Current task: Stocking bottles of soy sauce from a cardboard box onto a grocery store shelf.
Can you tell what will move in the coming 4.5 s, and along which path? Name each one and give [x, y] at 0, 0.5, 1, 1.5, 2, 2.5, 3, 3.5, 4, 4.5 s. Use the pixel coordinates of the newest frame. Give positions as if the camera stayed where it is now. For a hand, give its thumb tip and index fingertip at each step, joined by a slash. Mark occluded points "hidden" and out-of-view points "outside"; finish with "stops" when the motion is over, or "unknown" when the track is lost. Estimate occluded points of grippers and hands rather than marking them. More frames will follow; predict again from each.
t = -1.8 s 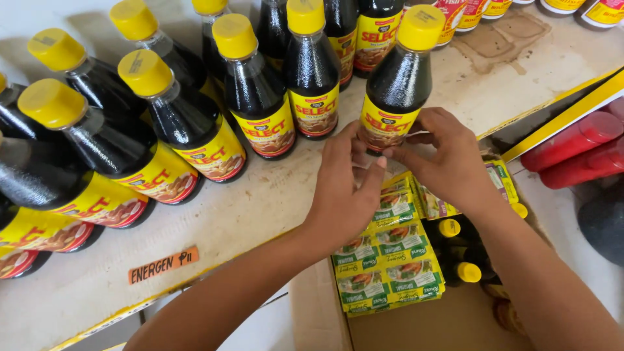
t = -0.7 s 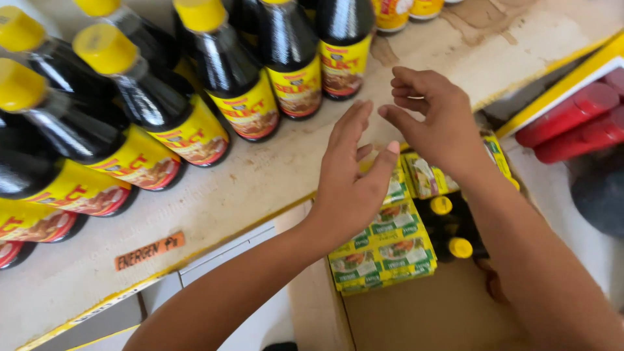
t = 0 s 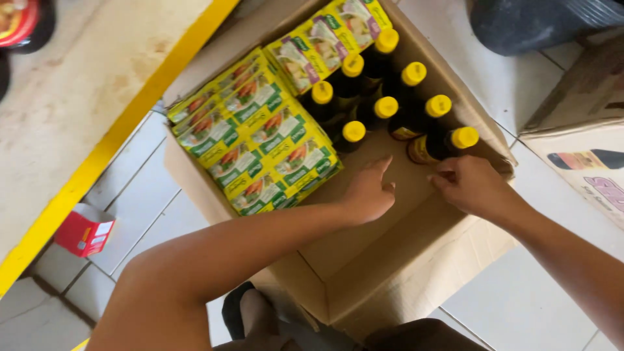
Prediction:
soy sauce bottle with yellow cap: [439, 145] [433, 151] [433, 149] [445, 117] outside outside outside hidden hidden hidden
left hand: [393, 184]/[389, 153] [419, 172]/[419, 151] [414, 171]/[422, 146] [434, 156]/[418, 123] outside outside outside [218, 1]/outside [362, 193]/[345, 173] [366, 189]/[339, 166]
right hand: [429, 178]/[434, 170] [442, 177]/[442, 161] [439, 173]/[439, 155] [455, 159]/[452, 134] outside outside outside outside [374, 167]/[373, 148] [345, 156]/[353, 115]

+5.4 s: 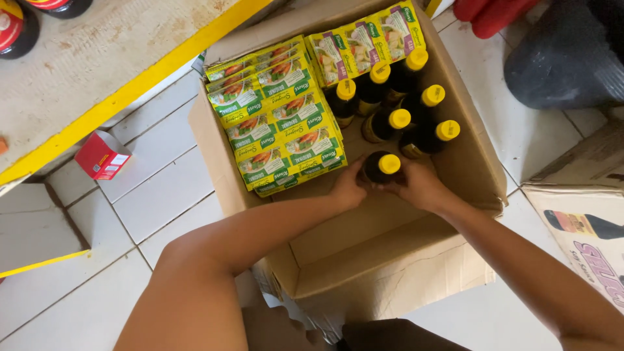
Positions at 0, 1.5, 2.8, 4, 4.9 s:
soy sauce bottle with yellow cap: [380, 168] outside outside stops
soy sauce bottle with yellow cap: [426, 138] hidden hidden [431, 156] [280, 178]
left hand: [370, 189]/[367, 156] outside outside [410, 185]/[407, 143] [263, 210]/[259, 166]
right hand: [383, 190]/[384, 168] outside outside [423, 178]/[433, 156] [297, 211]/[295, 183]

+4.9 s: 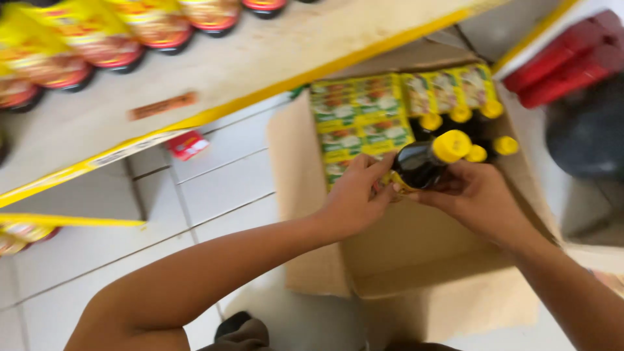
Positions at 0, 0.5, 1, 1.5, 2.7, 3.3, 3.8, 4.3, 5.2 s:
soy sauce bottle with yellow cap: [421, 164] outside outside outside hidden hidden hidden outside outside
soy sauce bottle with yellow cap: [472, 155] [472, 155] [472, 155] [472, 155] [472, 155] [483, 193] [504, 180] [207, 184] outside
left hand: [393, 190]/[393, 154] [59, 159]/outside outside [14, 171]/outside [447, 208]/[432, 179] [450, 207]/[446, 178] [466, 194]/[457, 162] [241, 189]/[217, 146] [114, 196]/[16, 177]
right hand: [419, 199]/[417, 176] [116, 148]/[105, 129] [41, 164]/[16, 134] [36, 147]/[18, 121] [461, 213]/[460, 203] [459, 209]/[461, 196] [480, 201]/[478, 181] [281, 184]/[269, 155] [108, 173]/[73, 135]

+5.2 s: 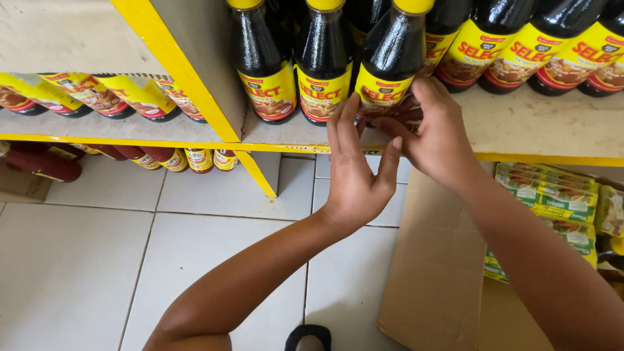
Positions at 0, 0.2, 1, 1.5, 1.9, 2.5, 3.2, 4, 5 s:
soy sauce bottle with yellow cap: [390, 64] [389, 69] hidden hidden hidden hidden [377, 72] [377, 72] hidden
soy sauce bottle with yellow cap: outside outside outside outside [623, 317] outside [592, 128] [443, 66] [413, 111]
left hand: [397, 140]/[354, 95] [400, 142]/[360, 98] [618, 319]/outside [607, 330]/outside [591, 320]/[616, 295] outside [559, 168]/[574, 121] [435, 128]/[424, 99] [623, 315]/outside
right hand: [379, 121]/[388, 83] [381, 124]/[393, 86] [600, 319]/[609, 311] outside [603, 327]/[614, 317] outside [584, 172]/[578, 146] [434, 122]/[465, 56] outside

